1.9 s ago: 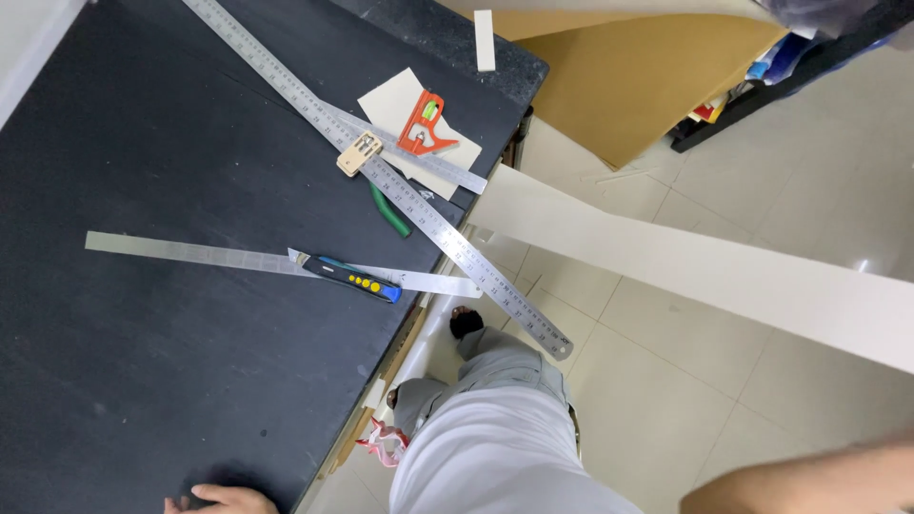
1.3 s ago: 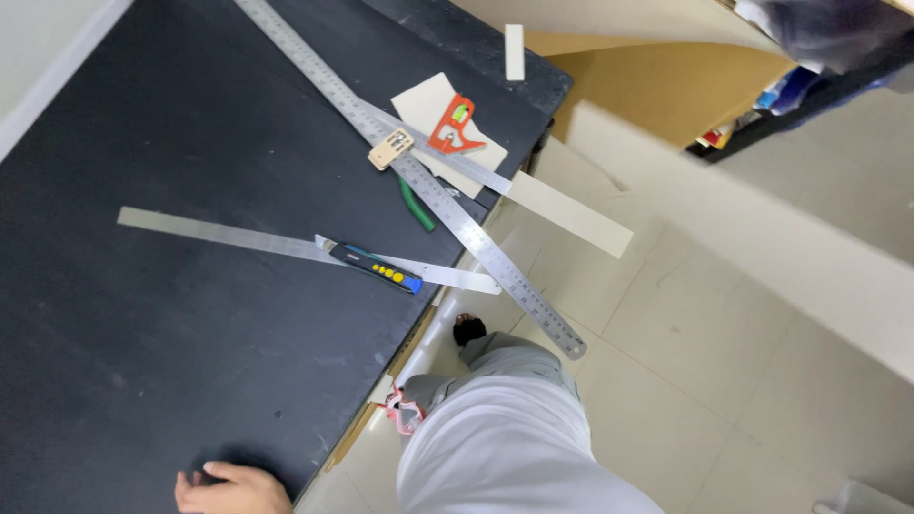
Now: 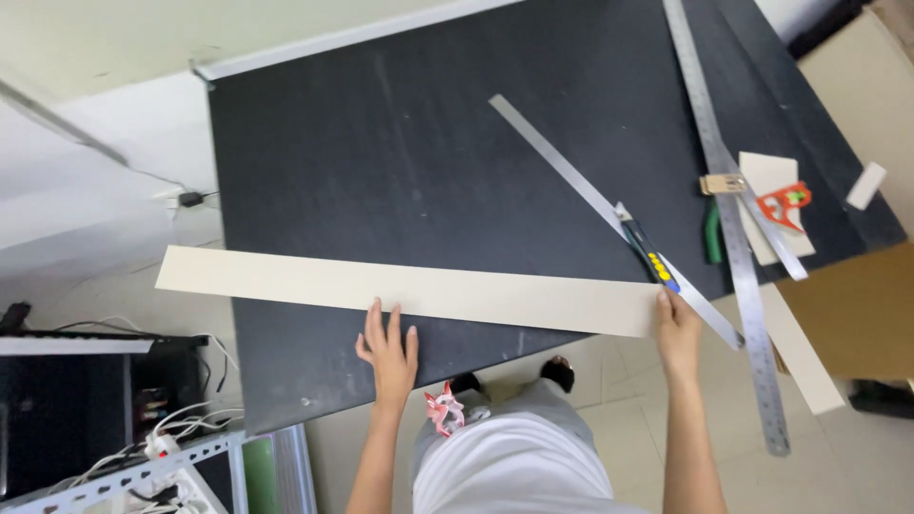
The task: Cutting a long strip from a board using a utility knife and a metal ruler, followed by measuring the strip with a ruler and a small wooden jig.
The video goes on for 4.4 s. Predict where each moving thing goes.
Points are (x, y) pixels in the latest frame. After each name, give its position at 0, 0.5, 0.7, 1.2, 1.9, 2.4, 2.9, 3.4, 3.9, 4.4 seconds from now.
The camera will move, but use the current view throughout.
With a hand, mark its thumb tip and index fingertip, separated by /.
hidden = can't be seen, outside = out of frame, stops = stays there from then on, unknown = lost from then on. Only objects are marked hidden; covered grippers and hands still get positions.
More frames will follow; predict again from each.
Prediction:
long cream board strip: (414, 291) (364, 288) stops
long wide steel ruler: (717, 157) (716, 163) (720, 153) (692, 205) (467, 293) (422, 282) (398, 297) (389, 306) (381, 298) (381, 297)
small wooden ruler jig: (723, 184) (723, 184) (727, 181) (716, 282) (490, 298) (490, 287) (482, 304) (464, 316) (454, 336) (456, 318)
left hand: (411, 329)/(399, 307) (398, 342)/(383, 316) (398, 341)/(385, 316) (401, 314)/(396, 299) (443, 283)/(461, 279) (446, 271)/(461, 270) (430, 285)/(446, 280) (418, 296)/(433, 293) (416, 302)/(431, 300) (413, 291)/(426, 291)
right hand: (664, 289)/(664, 284) (729, 281)/(759, 274) (729, 286)/(750, 275) (721, 391)/(742, 369) (606, 330)/(595, 299) (485, 265)/(506, 274) (474, 284)/(491, 286) (457, 298)/(477, 295) (459, 320)/(478, 309) (457, 319)/(466, 309)

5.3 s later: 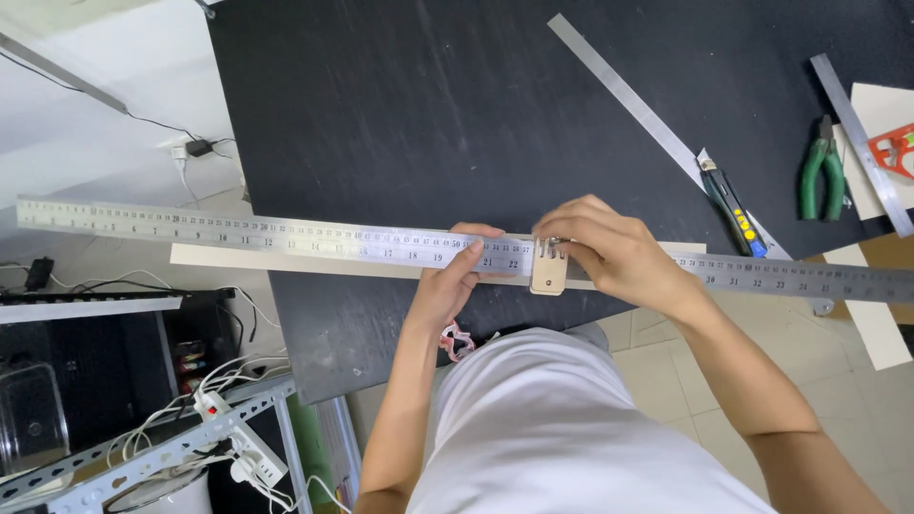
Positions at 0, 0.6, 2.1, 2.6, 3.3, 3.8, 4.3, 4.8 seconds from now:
long wide steel ruler: (457, 251) (455, 254) (422, 245) (422, 243) (459, 246) (455, 269) (441, 281) (437, 280)
small wooden ruler jig: (548, 266) (544, 256) (704, 230) (705, 234) (674, 252) (663, 297) (676, 318) (674, 314)
left hand: (481, 241)/(497, 232) (470, 242)/(488, 234) (336, 242)/(347, 236) (329, 238)/(341, 232) (465, 236)/(480, 220) (608, 281)/(617, 268) (614, 302)/(623, 289) (619, 296)/(629, 288)
right hand: (553, 246)/(534, 237) (538, 291)/(530, 202) (692, 274)/(697, 187) (694, 280)/(693, 197) (662, 290)/(653, 223) (656, 333)/(646, 270) (676, 359)/(673, 288) (668, 350)/(670, 284)

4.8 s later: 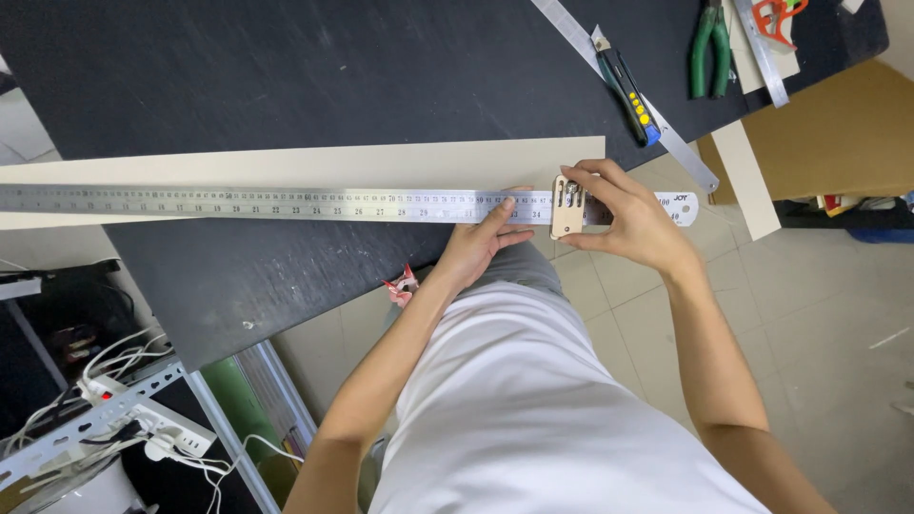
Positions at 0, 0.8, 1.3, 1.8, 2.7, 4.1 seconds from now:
left hand: (513, 196)/(526, 188) (511, 193)/(525, 186) (511, 196)/(524, 191) (512, 197)/(524, 192) (537, 223)/(521, 191) (540, 218)/(524, 192)

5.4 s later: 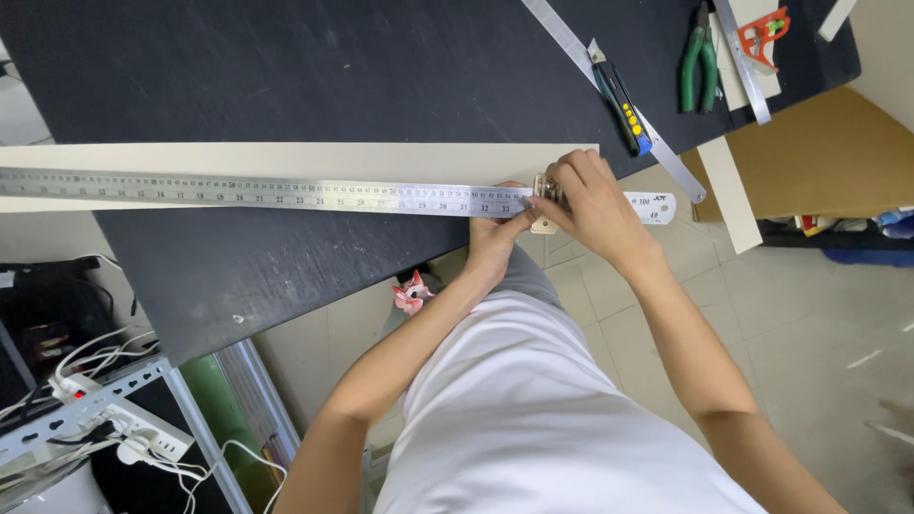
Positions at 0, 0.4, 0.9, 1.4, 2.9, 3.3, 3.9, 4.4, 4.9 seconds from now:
long wide steel ruler: (300, 194) (293, 195) (292, 197) (300, 195) (346, 204) (365, 227) (375, 213) (379, 182) (384, 188)
small wooden ruler jig: (544, 207) (543, 215) (540, 212) (541, 204) (569, 219) (583, 256) (574, 234) (632, 181) (619, 184)
left hand: (541, 208)/(522, 186) (541, 211)/(521, 191) (543, 212)/(522, 189) (553, 203)/(533, 185) (558, 229)/(543, 203) (570, 268)/(560, 233) (562, 249)/(554, 220) (429, 214)/(440, 207) (74, 228)/(36, 249)
right hand: (529, 200)/(551, 182) (537, 185)/(561, 189) (543, 198)/(556, 193) (536, 190)/(561, 183) (563, 233)/(547, 207) (574, 259)/(548, 263) (655, 277)/(647, 227) (647, 202)/(652, 170) (627, 205)/(646, 163)

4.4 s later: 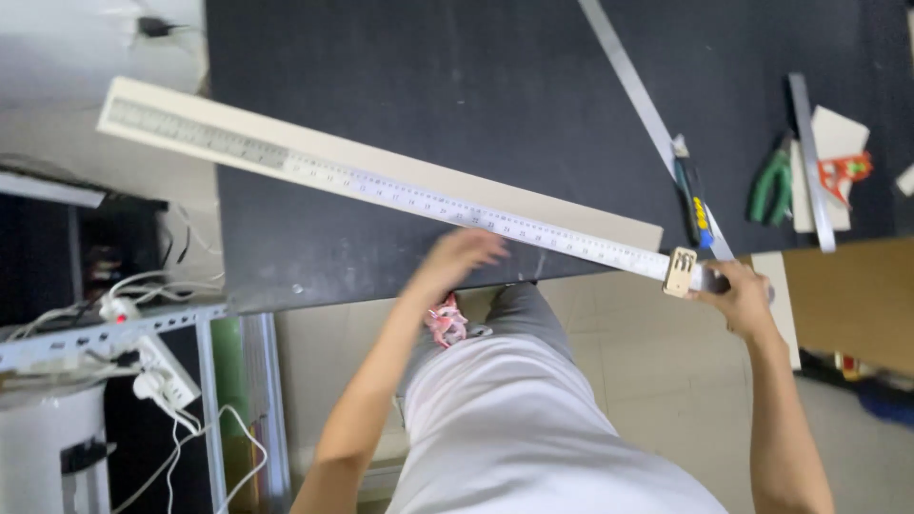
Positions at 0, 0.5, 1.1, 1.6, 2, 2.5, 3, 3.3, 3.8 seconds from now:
long cream board strip: (388, 171) (388, 171) (434, 198) (442, 215) (463, 217) (453, 229) (436, 226) stops
long wide steel ruler: (443, 208) (447, 214) (490, 241) (455, 264) (462, 264) (476, 276) (487, 271) (487, 274) (480, 268)
small wooden ruler jig: (680, 271) (666, 271) (690, 292) (682, 333) (680, 324) (679, 328) (681, 321) (674, 322) (672, 320)
left hand: (490, 247)/(500, 243) (182, 175)/(147, 183) (145, 148)/(137, 142) (149, 166)/(122, 158) (135, 166)/(128, 160) (140, 184)/(115, 163) (140, 171)/(130, 163) stops
right hand: (690, 295)/(702, 266) (670, 292)/(698, 258) (702, 283)/(697, 282) (693, 332)/(681, 329) (687, 323)/(683, 323) (682, 324)/(676, 322) (687, 315)/(679, 307) (681, 317)/(672, 310) (678, 313)/(672, 307)

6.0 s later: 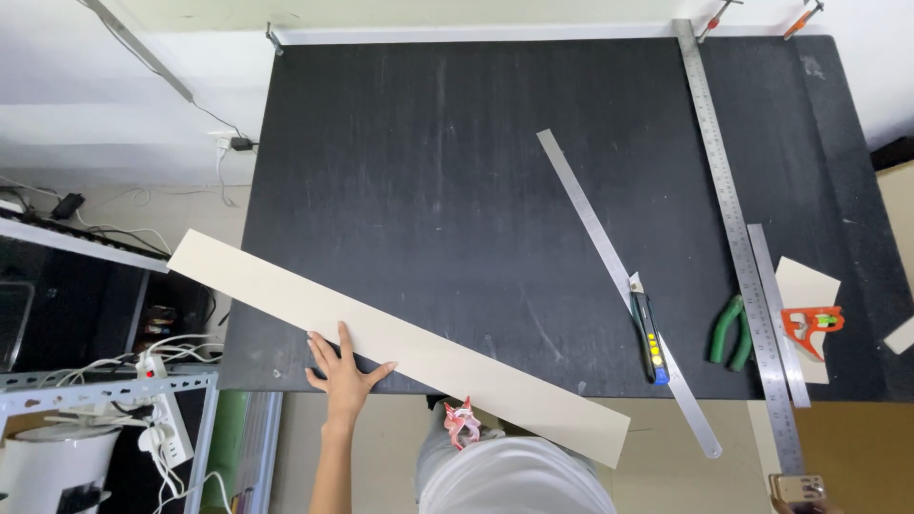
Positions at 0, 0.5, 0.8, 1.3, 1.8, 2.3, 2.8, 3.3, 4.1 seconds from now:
long cream board strip: (393, 344) (376, 300) (385, 286) (390, 250) (390, 244) (382, 239) (387, 243) (389, 242) (454, 248)
long wide steel ruler: (738, 250) (751, 303) (762, 313) (768, 303) (768, 303) (768, 303) (768, 303) (750, 247) (793, 285)
small wooden ruler jig: (797, 490) (784, 482) (790, 481) (800, 478) (800, 478) (800, 478) (800, 478) (792, 484) (853, 504)
narrow steel ruler: (624, 286) (624, 286) (624, 286) (610, 262) (633, 231) (640, 224) (648, 250) stops
left hand: (397, 364)/(342, 324) (388, 334)/(343, 283) (389, 309)/(345, 258) (387, 271)/(354, 217) (383, 261)/(353, 208) (376, 260)/(345, 227) (376, 257)/(345, 249) (378, 259)/(348, 252) (650, 326)/(661, 316)
right hand: (764, 465)/(791, 470) (752, 490)/(795, 479) (771, 468)/(805, 438) (676, 412)/(700, 400) (689, 376)/(700, 366) (721, 362)/(723, 358) (778, 357)/(790, 352) (780, 474)/(769, 499) (834, 500)/outside

